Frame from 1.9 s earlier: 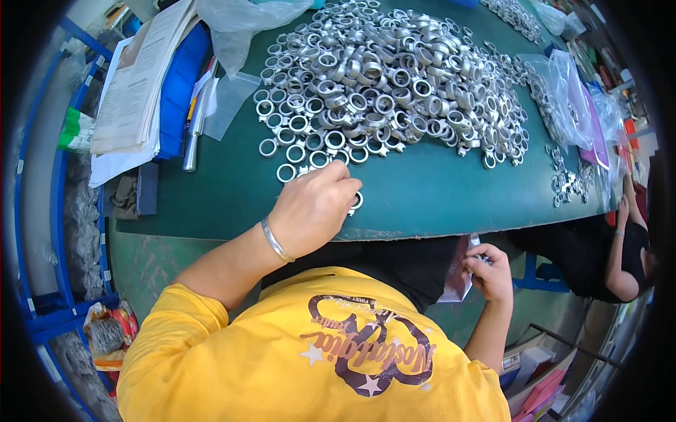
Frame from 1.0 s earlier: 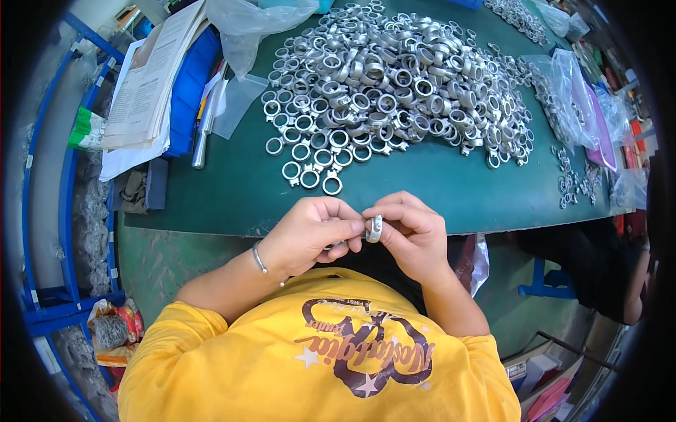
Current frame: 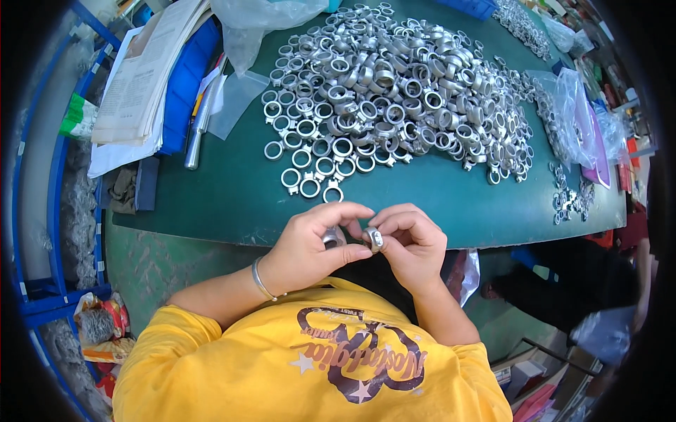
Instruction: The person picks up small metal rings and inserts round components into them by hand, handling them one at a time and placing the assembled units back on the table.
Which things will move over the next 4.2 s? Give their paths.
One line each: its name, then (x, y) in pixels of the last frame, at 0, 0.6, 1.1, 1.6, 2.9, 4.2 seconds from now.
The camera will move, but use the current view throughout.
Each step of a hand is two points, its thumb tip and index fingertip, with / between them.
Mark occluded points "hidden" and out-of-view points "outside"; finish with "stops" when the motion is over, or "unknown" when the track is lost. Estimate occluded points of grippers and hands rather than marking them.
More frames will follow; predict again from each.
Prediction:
silver metal ring: (375, 239) (361, 218) (533, 170) (600, 147) hidden hidden
silver metal ring: (333, 237) (330, 222) (328, 216) (317, 212) (400, 202) (397, 189)
silver metal ring: hidden hidden hidden hidden (502, 177) (473, 194)
left hand: (366, 247)/(365, 227) (358, 224)/(349, 211) (349, 216)/(347, 204) (342, 211)/(336, 204) (427, 213)/(421, 208) (425, 203)/(421, 202)
right hand: (372, 235)/(376, 226) (366, 223)/(366, 211) (364, 217)/(361, 201) (597, 140)/(602, 136) (504, 176)/(490, 168) (477, 191)/(466, 184)

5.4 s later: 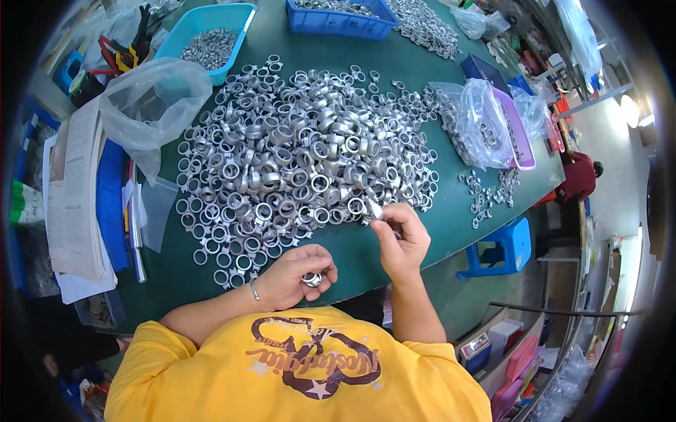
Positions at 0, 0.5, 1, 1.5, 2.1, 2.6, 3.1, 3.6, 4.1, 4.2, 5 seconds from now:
silver metal ring: (312, 277) (310, 276) (310, 275) (310, 274) (309, 258) (308, 258) (304, 254) (306, 255) (307, 259) (308, 260) (305, 255)
silver metal ring: (314, 282) (311, 280) (311, 279) (310, 278) (327, 266) (331, 257) (376, 249) (375, 253) hidden hidden hidden
silver metal ring: (374, 210) (374, 223) (378, 230) (379, 242) (363, 272) (356, 263) (376, 263) hidden hidden hidden hidden
silver metal ring: hidden (354, 238) (354, 238) (354, 238) (354, 238) (354, 238) (354, 238) (355, 243) (367, 261) (367, 262) (360, 251)
left hand: (326, 257)/(327, 263) (325, 256)/(326, 262) (323, 255)/(326, 261) (323, 254)/(324, 259) (332, 269)/(326, 262) (326, 259)/(321, 248) stops
right hand: (369, 221)/(378, 215) (372, 222)/(361, 215) (379, 228)/(378, 213) (384, 239)/(389, 234) (341, 269)/(347, 253) (336, 264)/(337, 250) (385, 246)/(374, 239) (355, 252)/(361, 245) (367, 258)/(355, 249) (367, 259)/(355, 250) (341, 249)/(347, 241)

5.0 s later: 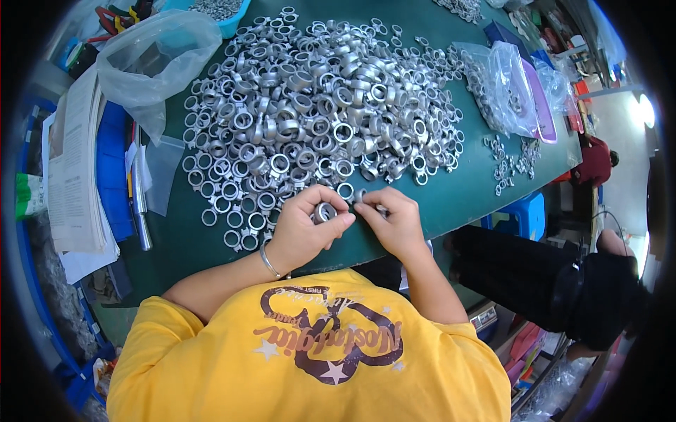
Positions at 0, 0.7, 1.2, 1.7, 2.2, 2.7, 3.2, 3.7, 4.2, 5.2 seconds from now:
silver metal ring: (324, 213) (337, 219) (335, 221) (326, 215) (327, 212) (327, 214) (321, 214) (319, 225) hidden hidden
silver metal ring: (360, 197) (359, 213) (365, 218) (382, 183) (377, 219) (378, 240) hidden hidden hidden hidden
silver metal ring: hidden hidden hidden (370, 168) (356, 208) (366, 211) (364, 223) (364, 216) (431, 259) hidden
left hand: (349, 218)/(344, 210) (353, 229)/(357, 193) (354, 229)/(357, 207) (347, 218)/(346, 211) (350, 219)/(347, 207) (349, 220)/(349, 204) (346, 219)/(334, 201) (348, 230)/(341, 215) (329, 214)/(329, 214) (361, 211)/(368, 202)
right hand: (362, 208)/(369, 200) (367, 226)/(365, 207) (364, 232)/(367, 206) (375, 177)/(381, 171) (360, 210)/(368, 202) (365, 213)/(353, 206) (341, 221)/(359, 190) (353, 219)/(350, 198) (444, 248)/(430, 242) (393, 173)/(403, 177)

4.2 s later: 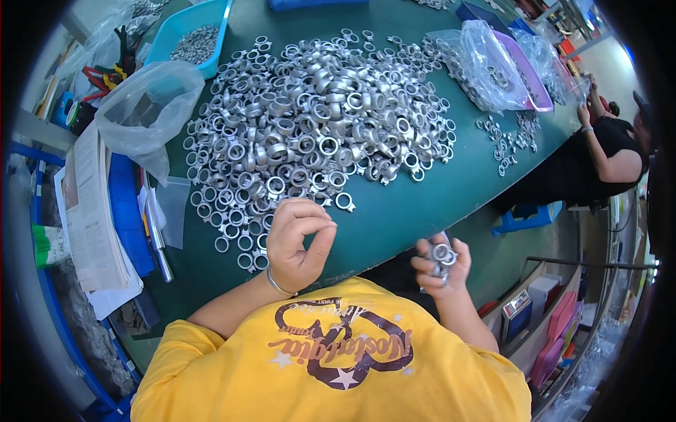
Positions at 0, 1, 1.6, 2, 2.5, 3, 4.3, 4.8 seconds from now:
silver metal ring: hidden (369, 208) (360, 218) (358, 220) (350, 232) hidden hidden hidden
silver metal ring: hidden (387, 176) (377, 218) (375, 216) (386, 215) (378, 226) (383, 208) (425, 191)
silver metal ring: hidden hidden hidden hidden hidden hidden (329, 229) (314, 221)
left hand: (328, 224)/(327, 224) (360, 217)/(366, 207) (358, 231)/(353, 210) (355, 233)/(353, 208) (354, 236)/(356, 225) (368, 236)/(362, 222) (329, 224)/(331, 213) (321, 226)/(325, 207)
right hand: (454, 240)/(438, 236) (390, 175)/(401, 177) (376, 231)/(394, 208) (378, 227)/(381, 206) (386, 211)/(377, 206) (379, 220)/(381, 210) (385, 207)/(371, 206) (407, 190)/(402, 180)

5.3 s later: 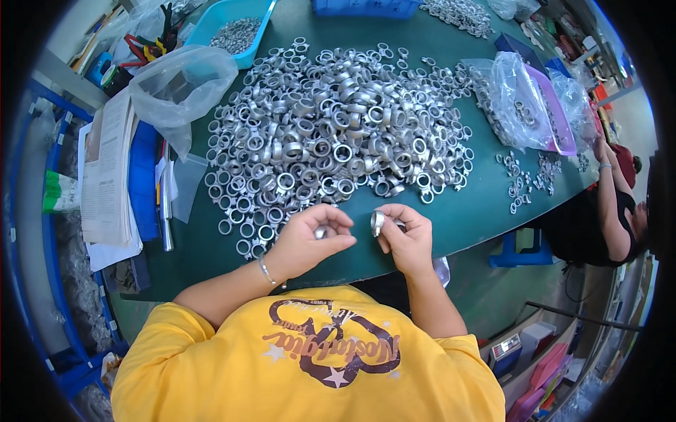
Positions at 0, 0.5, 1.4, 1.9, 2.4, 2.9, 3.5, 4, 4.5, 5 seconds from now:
silver metal ring: (377, 223) (357, 237) hidden hidden hidden hidden hidden hidden hidden hidden
silver metal ring: hidden hidden (372, 228) (363, 234) (360, 237) (413, 222) hidden hidden hidden hidden
silver metal ring: hidden hidden hidden hidden hidden hidden (371, 213) (361, 228) (383, 221) (382, 234)
left hand: (348, 239)/(348, 224) (352, 252)/(359, 229) (353, 236)/(353, 233) (354, 249)/(351, 239) unknown
right hand: (379, 218)/(375, 213) (378, 220)/(376, 221) (368, 237)/(371, 231) (367, 239)/(367, 221) (355, 250)/(362, 226) (407, 217)/(404, 203) (368, 224)/(372, 216) (356, 238)/(363, 225) (384, 219)/(369, 212) (379, 200)/(385, 194)

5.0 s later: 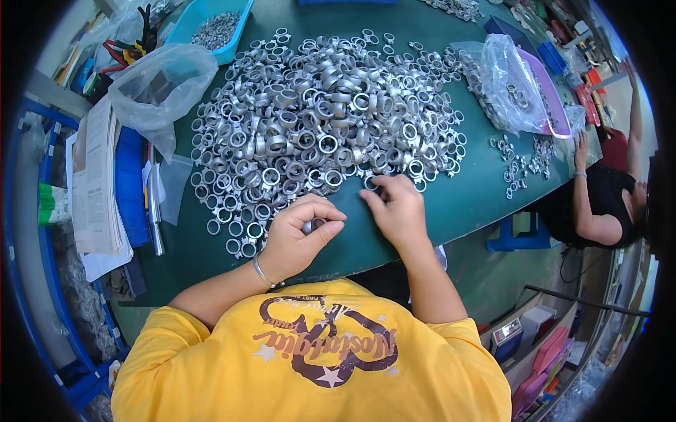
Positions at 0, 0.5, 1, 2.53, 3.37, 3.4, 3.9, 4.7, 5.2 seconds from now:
silver metal ring: (374, 226) (374, 240) hidden hidden hidden hidden hidden hidden hidden
silver metal ring: (372, 183) (370, 217) (359, 224) hidden hidden hidden hidden hidden hidden
silver metal ring: hidden hidden hidden (356, 186) (373, 205) (374, 203) (349, 229) (313, 264) (310, 265)
left hand: (336, 226)/(338, 219) (345, 228)/(345, 212) (349, 239)/(349, 227) (340, 223)/(338, 211) (338, 226)/(339, 223) (339, 224)/(342, 225) (324, 205)/(348, 217) (327, 215)/(341, 224) (323, 214)/(338, 223)
right hand: (370, 190)/(376, 184) (368, 214)/(353, 223) (357, 223)/(349, 220) (360, 201)/(363, 193) (382, 218)/(368, 186) (384, 218)/(370, 184) (330, 238)/(330, 234) (385, 183)/(389, 168) (383, 189)/(379, 183)

